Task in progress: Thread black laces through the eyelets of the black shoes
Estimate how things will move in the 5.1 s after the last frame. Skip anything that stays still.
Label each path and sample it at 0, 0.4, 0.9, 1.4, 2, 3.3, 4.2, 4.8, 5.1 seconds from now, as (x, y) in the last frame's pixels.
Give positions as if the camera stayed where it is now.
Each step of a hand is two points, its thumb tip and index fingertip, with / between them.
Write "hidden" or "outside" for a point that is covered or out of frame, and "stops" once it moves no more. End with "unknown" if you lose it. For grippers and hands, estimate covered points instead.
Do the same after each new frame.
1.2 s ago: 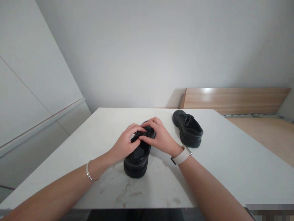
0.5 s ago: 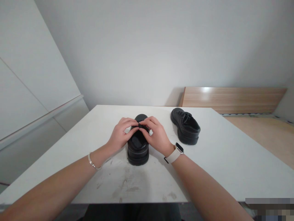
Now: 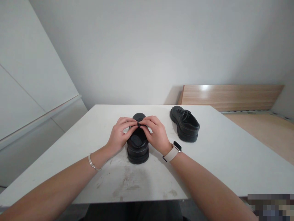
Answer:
left hand: (137, 126)/(139, 125) (136, 126)/(139, 125) (136, 125)/(138, 125) (136, 125)/(138, 126) (131, 122)/(134, 127) (133, 124)/(130, 125) (128, 119)/(129, 119) (133, 123)/(134, 123) (134, 124)/(133, 125)
right hand: (142, 126)/(138, 125) (142, 125)/(136, 124) (141, 125)/(140, 126) (146, 124)/(145, 125) (145, 123)/(144, 125) (145, 120)/(146, 123) (151, 114)/(152, 112) (144, 121)/(145, 123) (147, 120)/(147, 123)

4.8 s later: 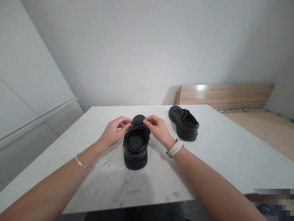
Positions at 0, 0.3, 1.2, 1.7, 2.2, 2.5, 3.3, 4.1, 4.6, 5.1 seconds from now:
left hand: (132, 124)/(133, 123) (133, 124)/(132, 125) (131, 123)/(128, 120) (126, 117)/(125, 120) (125, 117)/(124, 118) (125, 118)/(124, 121) (128, 121)/(130, 126) (132, 122)/(130, 124) (130, 122)/(125, 117) (132, 124)/(129, 128)
right hand: (143, 121)/(144, 123) (146, 120)/(146, 123) (146, 116)/(148, 123) (148, 115)/(150, 123) (154, 111)/(157, 111) (151, 115)/(153, 105) (146, 120)/(143, 121) (147, 122)/(147, 124) (145, 123)/(148, 119) (149, 122)/(149, 119)

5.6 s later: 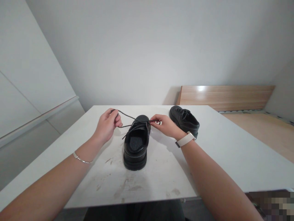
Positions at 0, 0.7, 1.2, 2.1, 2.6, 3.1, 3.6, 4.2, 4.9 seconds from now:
black shoelace: (138, 123) (142, 125) (141, 122) (140, 124) (141, 114) (137, 112) (130, 110) (81, 124) (89, 145)
left hand: (121, 110)/(116, 116) (112, 107)/(122, 128) (136, 121)/(136, 121) (135, 117)/(133, 118) (130, 116)/(129, 113) (118, 112)/(118, 113) (86, 84)/(79, 90) (88, 110)/(84, 116) (141, 129)/(144, 120)
right hand: (151, 124)/(150, 123) (157, 110)/(156, 112) (159, 108)/(158, 110) (149, 118)/(148, 121) (153, 115)/(155, 112) (156, 115)/(156, 117) (178, 90)/(177, 93) (140, 122)/(137, 114) (142, 121)/(142, 121)

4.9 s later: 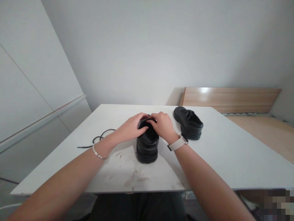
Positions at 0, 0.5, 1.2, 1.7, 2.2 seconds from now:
left hand: (148, 127)/(150, 119) (147, 121)/(146, 123) stops
right hand: (148, 120)/(148, 120) (148, 137)/(145, 140) (149, 141)/(145, 145) (150, 142)/(148, 144) (140, 138)/(141, 139)

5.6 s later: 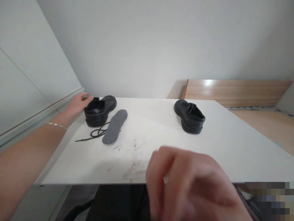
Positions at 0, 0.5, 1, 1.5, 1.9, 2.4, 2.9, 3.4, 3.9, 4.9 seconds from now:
black leather shoe: (190, 117) (189, 114) (188, 116) (151, 127) (150, 130) (150, 131) (147, 135) stops
black shoelace: (96, 133) (84, 140) (75, 146) (79, 146) stops
black shoelace: (190, 107) (190, 107) (190, 107) (149, 117) (149, 116) (146, 120) (142, 120) (143, 120) (146, 117) (143, 120)
gray insole: (115, 127) (112, 129) (101, 142) (103, 136) stops
left hand: (94, 97)/(91, 96) (125, 130)/(128, 120) (115, 142)/(120, 129) (137, 126)/(144, 118) (144, 126)/(146, 125) (141, 118)/(143, 123) (137, 116)/(140, 121) (143, 123)/(146, 119) (142, 126)/(142, 126) (133, 115)/(138, 124)

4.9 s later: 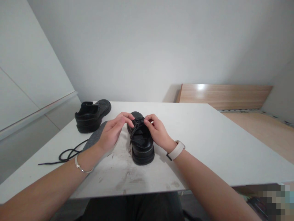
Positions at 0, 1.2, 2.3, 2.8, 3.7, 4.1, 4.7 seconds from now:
left hand: (127, 119)/(132, 128) (131, 119)/(128, 115) (134, 123)/(133, 120) (132, 122)/(131, 123) (132, 124)/(129, 127) (125, 113)/(125, 119) (128, 122)/(133, 125)
right hand: (145, 120)/(145, 122) (144, 122)/(143, 122) (145, 119)/(147, 117) (146, 117)/(150, 114) (151, 115)/(153, 118) (164, 106)/(162, 111) (154, 110)/(151, 120)

